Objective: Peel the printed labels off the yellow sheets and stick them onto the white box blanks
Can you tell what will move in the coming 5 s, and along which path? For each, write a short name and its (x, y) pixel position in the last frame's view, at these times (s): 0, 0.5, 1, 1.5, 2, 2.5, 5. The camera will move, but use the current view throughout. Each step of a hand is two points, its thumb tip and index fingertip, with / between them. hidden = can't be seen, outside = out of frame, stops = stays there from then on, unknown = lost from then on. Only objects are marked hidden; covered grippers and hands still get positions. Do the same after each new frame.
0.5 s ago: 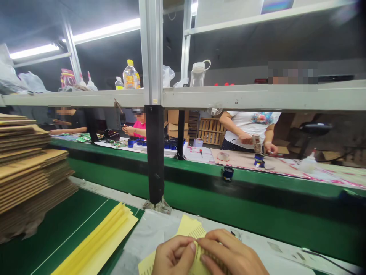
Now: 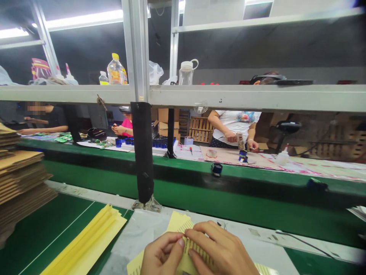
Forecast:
yellow label sheet: (190, 254) (187, 256) (133, 262) (150, 268) outside outside (216, 259)
right hand: (197, 245)/(185, 239) (196, 243)/(190, 255) (225, 245)/(227, 255) (216, 252)/(215, 262) (213, 260)/(213, 268) (212, 257)/(212, 269) unknown

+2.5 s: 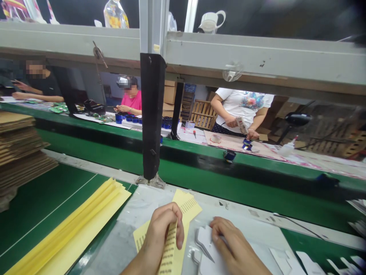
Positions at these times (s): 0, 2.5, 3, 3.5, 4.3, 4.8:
yellow label sheet: (170, 251) (227, 238) (223, 234) (219, 231) (153, 244) (156, 244)
left hand: (177, 217)/(179, 226) (174, 206)/(179, 211) unknown

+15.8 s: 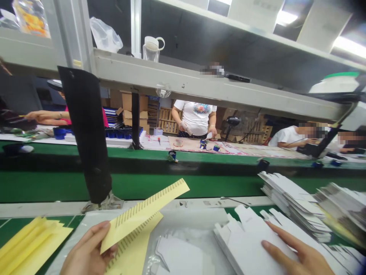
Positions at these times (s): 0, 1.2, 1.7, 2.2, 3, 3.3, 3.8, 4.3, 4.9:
yellow label sheet: (145, 212) hidden hidden (146, 209) (158, 210) (159, 210) (159, 211) (161, 211) (161, 214)
white box blank: (260, 244) (224, 251) stops

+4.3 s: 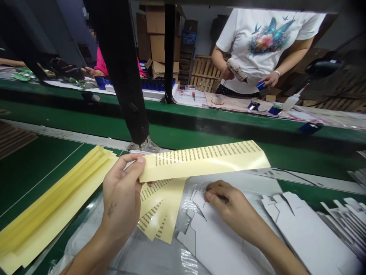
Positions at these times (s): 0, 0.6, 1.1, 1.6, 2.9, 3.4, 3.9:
yellow label sheet: (204, 160) (205, 163) (204, 165) (202, 172) (238, 226) (222, 212) (206, 199)
white box blank: (224, 239) (224, 239) (222, 238) (225, 232) (309, 230) stops
left hand: (149, 155)/(144, 159) (149, 157)/(144, 161) (150, 157)/(146, 160) (154, 160)/(146, 164) unknown
right hand: (207, 191)/(206, 203) (208, 189)/(204, 198) (211, 190)/(204, 188) (219, 200)/(217, 186) (294, 224)/(304, 199) unknown

